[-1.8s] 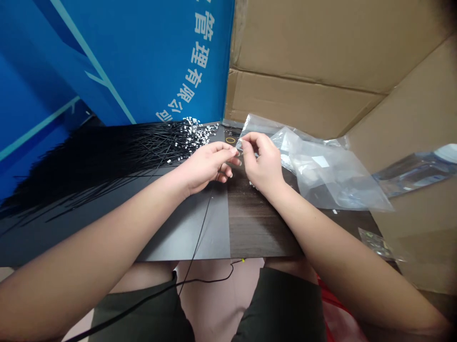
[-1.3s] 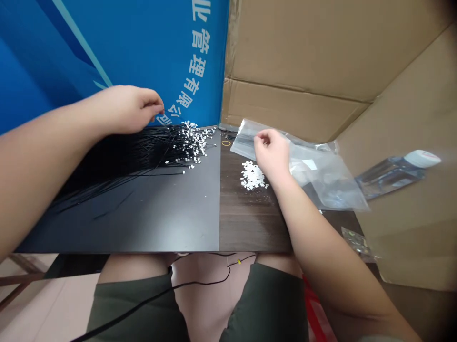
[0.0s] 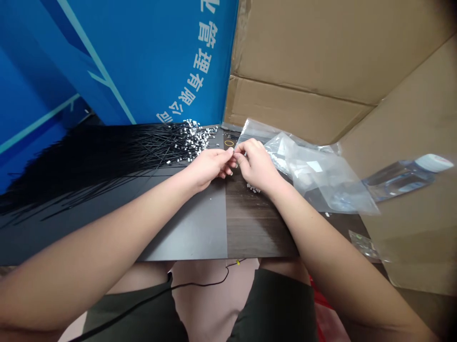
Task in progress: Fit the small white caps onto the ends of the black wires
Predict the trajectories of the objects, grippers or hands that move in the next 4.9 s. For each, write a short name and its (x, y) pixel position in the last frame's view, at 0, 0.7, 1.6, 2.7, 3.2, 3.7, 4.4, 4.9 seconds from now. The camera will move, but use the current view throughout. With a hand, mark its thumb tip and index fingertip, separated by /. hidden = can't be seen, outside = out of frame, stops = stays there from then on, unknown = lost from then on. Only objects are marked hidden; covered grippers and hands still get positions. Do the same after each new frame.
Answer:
thin black wire: hidden hidden hidden hidden (268, 134) (306, 188) (255, 213) (256, 216)
small white cap: (233, 150) (225, 147) (231, 156) (231, 157) (224, 149) (221, 145) (230, 146) (231, 148)
left hand: (236, 150)/(236, 163) (227, 149)/(225, 152) (230, 156)/(228, 163) (232, 158)/(228, 164) (223, 149)/(224, 153) (220, 142)/(222, 148) (233, 147)/(228, 155) (235, 149)/(227, 156)
right hand: (238, 155)/(237, 159) (232, 156)/(227, 149) (233, 134)/(232, 135) (236, 132)/(234, 132) (246, 87)/(239, 91) (315, 36)/(316, 63) (229, 146)/(232, 150) (231, 150)/(232, 151)

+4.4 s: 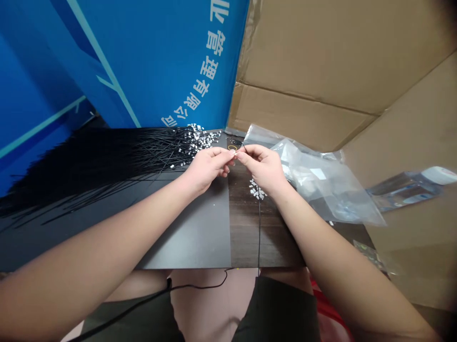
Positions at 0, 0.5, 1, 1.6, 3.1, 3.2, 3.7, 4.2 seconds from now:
thin black wire: (260, 220) (261, 223) (264, 227) (263, 227) (256, 228) stops
right hand: (235, 152)/(237, 156) (236, 156)/(237, 157) (240, 149)/(247, 152) (234, 157)/(235, 162) stops

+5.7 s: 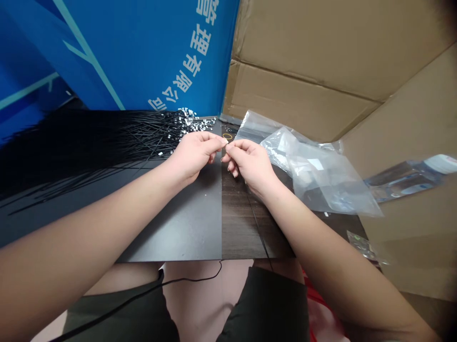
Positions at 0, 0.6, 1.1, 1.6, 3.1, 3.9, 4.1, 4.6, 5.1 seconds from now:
thin black wire: (255, 219) (256, 220) (258, 221) (247, 222) (225, 230) (201, 230) (196, 227) (189, 224) (183, 223)
right hand: (227, 149)/(226, 152) (226, 149)/(227, 153) (226, 151)/(227, 153) (231, 148)/(224, 148) (233, 144)/(232, 146) stops

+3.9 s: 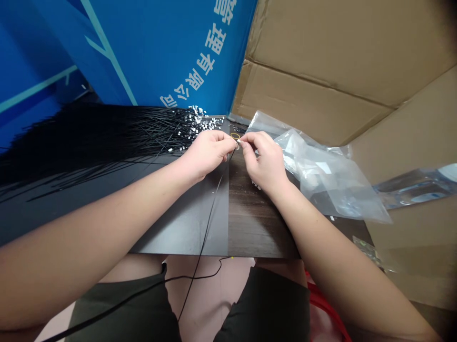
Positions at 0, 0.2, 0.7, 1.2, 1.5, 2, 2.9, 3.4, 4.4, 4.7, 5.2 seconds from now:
thin black wire: (208, 226) (203, 222) (197, 219) (191, 218) (192, 219) (192, 222) (190, 223) (184, 225) hidden hidden hidden
left hand: (235, 149)/(232, 152) (236, 148)/(232, 153) (239, 147)/(232, 155) (243, 146)/(233, 151) (242, 147)/(233, 152) (241, 149)/(233, 155) (240, 151)/(232, 155) (238, 151)/(232, 156) (172, 106)/(175, 106) (244, 158)/(243, 163) (253, 170)/(250, 178)
right hand: (245, 144)/(240, 148) (246, 145)/(240, 147) (246, 143)/(240, 147) (246, 143)/(240, 147) (245, 144)/(241, 147) (246, 144)/(240, 148) (247, 145)/(238, 147) (248, 145)/(238, 148) (271, 140)/(265, 141) (252, 128)/(246, 132) (237, 130)/(236, 129)

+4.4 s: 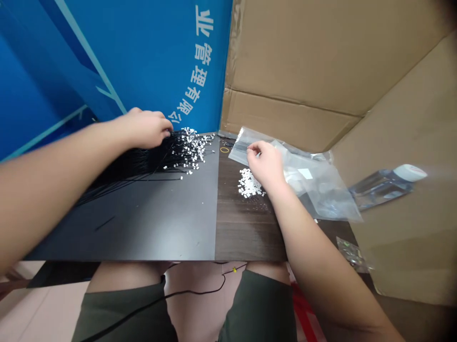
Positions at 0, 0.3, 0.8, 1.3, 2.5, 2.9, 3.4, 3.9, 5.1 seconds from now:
thin black wire: hidden hidden hidden (258, 143) (200, 211) (213, 224) (213, 229) (212, 233) (202, 233)
small white cap: hidden hidden hidden hidden (202, 131) (228, 165) (230, 167) (231, 169) (228, 160)
left hand: (167, 131)/(170, 130) (229, 171)/(230, 175) (238, 182)/(237, 188) (236, 176)/(237, 181) (204, 127)/(210, 147) (231, 168)/(228, 174) (233, 168)/(229, 175) (233, 171)/(230, 176) (234, 163)/(226, 165)
right hand: (253, 153)/(248, 154) (237, 144)/(232, 147) (227, 144)/(227, 144) (232, 124)/(229, 126) (242, 100)/(238, 113) (225, 148)/(226, 149) (228, 147)/(229, 149) (231, 146)/(231, 147) (227, 151)/(227, 153)

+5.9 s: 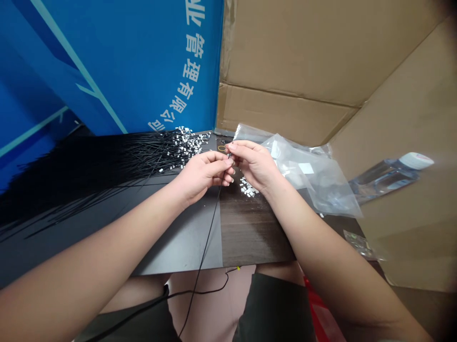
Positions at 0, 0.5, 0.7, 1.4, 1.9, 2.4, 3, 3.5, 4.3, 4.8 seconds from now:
thin black wire: (208, 237) (205, 239) (206, 240) (206, 243) (207, 242) (216, 227) (220, 216) (217, 222) (217, 229) (218, 234)
small white cap: hidden hidden hidden hidden hidden hidden hidden (231, 156) (225, 147) (222, 146)
left hand: (237, 162)/(229, 166) (234, 162)/(227, 165) (234, 161)/(228, 163) (231, 158)/(227, 162) (230, 159)/(228, 163) (233, 166)/(229, 169) (244, 184)/(241, 184) (238, 160)/(229, 164) (232, 148)/(225, 154) (227, 140)/(221, 152)
right hand: (228, 147)/(229, 149) (229, 146)/(230, 147) (227, 148)/(229, 148) (224, 151)/(225, 152) (225, 150)/(228, 152) (239, 139)/(242, 142) (243, 129)/(242, 137) (240, 135)/(242, 141) (230, 151)/(229, 155) (230, 149)/(230, 153)

